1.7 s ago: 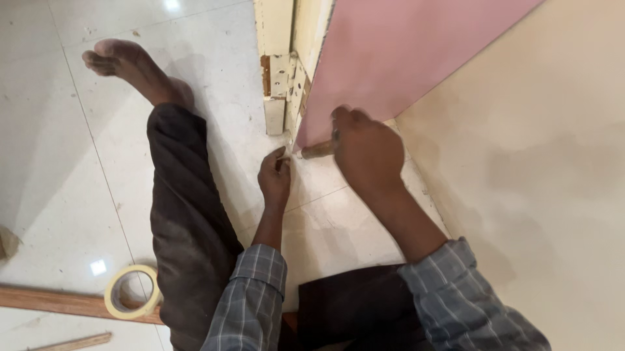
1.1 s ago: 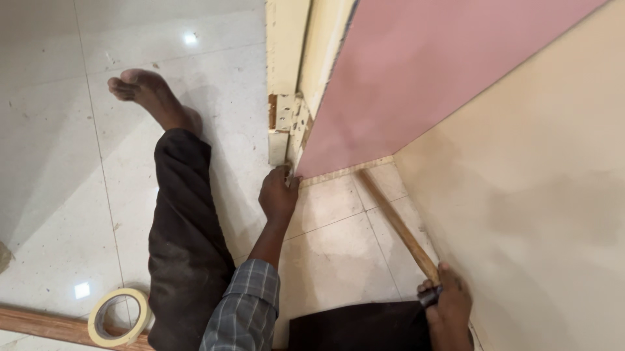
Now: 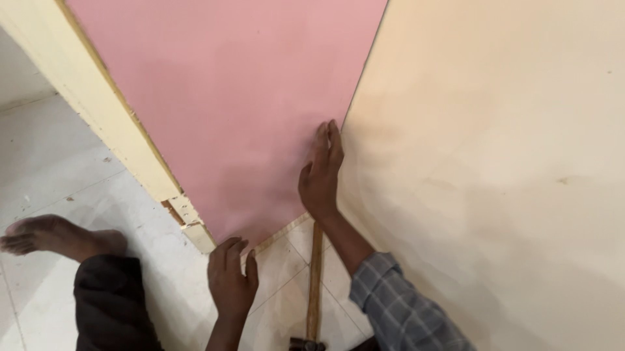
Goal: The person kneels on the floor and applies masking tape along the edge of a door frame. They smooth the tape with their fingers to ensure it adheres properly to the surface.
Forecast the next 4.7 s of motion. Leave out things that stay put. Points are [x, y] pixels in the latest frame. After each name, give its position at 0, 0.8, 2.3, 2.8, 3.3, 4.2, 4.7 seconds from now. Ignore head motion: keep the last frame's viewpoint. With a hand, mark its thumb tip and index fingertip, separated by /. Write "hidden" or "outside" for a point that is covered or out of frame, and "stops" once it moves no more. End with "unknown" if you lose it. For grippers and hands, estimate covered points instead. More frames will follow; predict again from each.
left hand: [250, 252]/[243, 242] [161, 164]/outside [115, 240]/[88, 214] outside outside/[168, 346] [196, 181]/[82, 140] [194, 160]/[26, 103]
right hand: [319, 163]/[326, 127] [317, 5]/outside unknown

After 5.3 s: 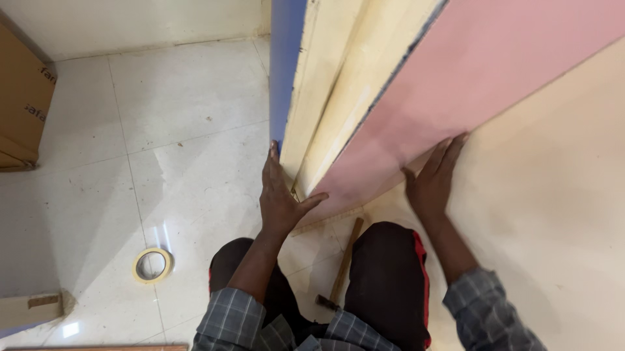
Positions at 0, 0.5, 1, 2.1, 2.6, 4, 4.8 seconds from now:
roll of masking tape: [152, 265] [152, 265] [152, 265] [152, 265] [152, 265] [323, 221] [567, 199]
left hand: [329, 197]/[271, 150] [314, 217]/[253, 204] [306, 216]/[256, 196] [317, 211]/[268, 172] [229, 238]/[212, 235] [337, 268]/[307, 216] outside
right hand: [399, 169]/[444, 141] [336, 187]/[336, 168] [328, 229]/[304, 225] [380, 105]/[479, 16] [311, 204]/[308, 189] [327, 278]/[335, 247] outside/[617, 196]

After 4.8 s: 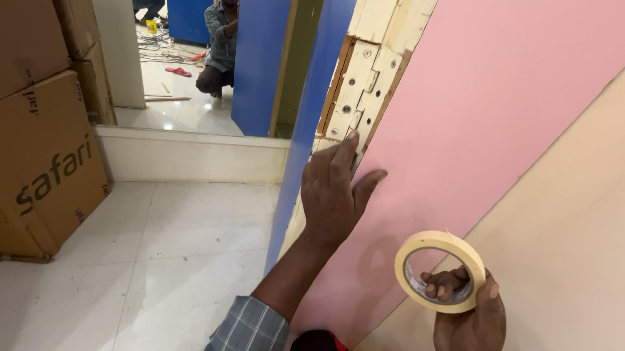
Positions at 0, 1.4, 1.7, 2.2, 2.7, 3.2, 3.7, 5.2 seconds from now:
roll of masking tape: [439, 272] [437, 128] [389, 114] [360, 141] [355, 190] [329, 308] [323, 308] [315, 330]
left hand: [384, 174]/[352, 138] [383, 139]/[358, 104] [369, 156]/[345, 127] [345, 199]/[323, 176] [326, 241]/[301, 224] [289, 298]/[288, 295] [302, 312]/[297, 308] [297, 257]/[294, 247]
right hand: [498, 283]/[462, 268] [497, 198]/[507, 186] [477, 191]/[488, 174] [458, 216]/[462, 201] [431, 262]/[438, 242] outside/[344, 331] outside/[329, 326] [314, 346]/[324, 306]

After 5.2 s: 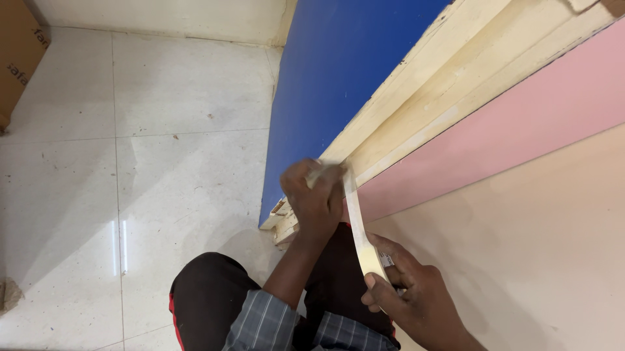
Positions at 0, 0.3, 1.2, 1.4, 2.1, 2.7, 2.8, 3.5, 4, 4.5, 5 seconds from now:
roll of masking tape: [375, 271] [374, 270] [363, 283] [367, 274] [383, 258] [430, 192] [430, 191] [415, 208] [394, 254] [391, 267] [387, 259]
left hand: [338, 178]/[338, 166] [342, 210]/[344, 173] [358, 191]/[345, 166] [358, 191]/[336, 161] [351, 192]/[351, 164] [357, 196]/[339, 165] [359, 197]/[338, 164] [380, 189]/[344, 162] [371, 194]/[333, 168] [368, 213]/[335, 170] [361, 229]/[345, 192]
right hand: [367, 279]/[370, 233] [365, 278]/[370, 230] [351, 266]/[345, 241] [347, 253]/[349, 237] [366, 257]/[374, 239] [399, 201]/[409, 200] [400, 195]/[409, 195] [401, 193]/[401, 196] [389, 232]/[380, 240] [388, 249]/[376, 252] [379, 246]/[371, 241]

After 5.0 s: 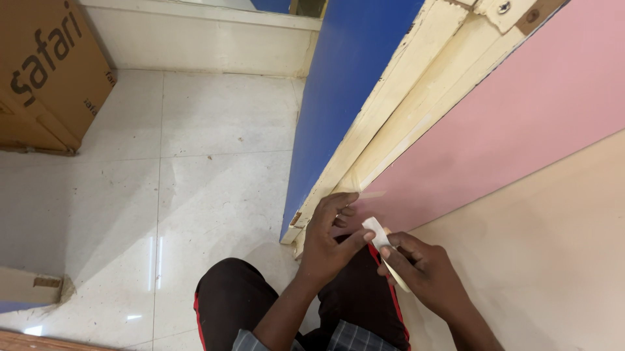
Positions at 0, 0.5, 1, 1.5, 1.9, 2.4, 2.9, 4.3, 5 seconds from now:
roll of masking tape: [392, 261] [396, 220] [398, 218] [397, 215] [401, 212] [406, 216] [417, 251] [438, 217] [445, 221]
left hand: [365, 230]/[351, 197] [363, 169]/[357, 167] [365, 152]/[362, 149] [367, 148]/[357, 152] [366, 168]/[373, 147] [380, 184]/[377, 141] [382, 183]/[375, 143] [388, 187]/[372, 147] [405, 176]/[371, 144]
right hand: [384, 249]/[378, 247] [377, 229]/[404, 181] [370, 242]/[385, 198] [369, 232]/[386, 202] [370, 231]/[389, 201] [378, 226]/[394, 194] [403, 230]/[398, 211] [425, 194]/[434, 195] [419, 182]/[425, 183]

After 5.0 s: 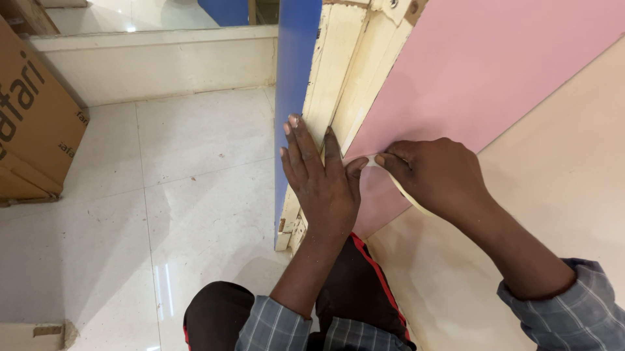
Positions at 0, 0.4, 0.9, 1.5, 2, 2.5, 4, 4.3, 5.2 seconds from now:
roll of masking tape: [412, 193] [410, 199] [431, 192] [448, 149] [447, 146] [446, 144] [373, 208] [356, 226] [320, 256]
left hand: [364, 156]/[327, 130] [368, 153]/[325, 128] [383, 162]/[320, 127] [349, 176]/[327, 136] [353, 164]/[327, 135] [356, 169]/[319, 132] [319, 245]/[275, 227] [316, 249]/[274, 242] [312, 251]/[305, 241]
right hand: [380, 159]/[388, 159] [385, 162]/[385, 172] [421, 187]/[431, 178] [361, 155]/[451, 131] [388, 154]/[462, 114] [401, 156]/[455, 114] [351, 225]/[368, 194] [339, 247]/[342, 216] [318, 274]/[309, 236]

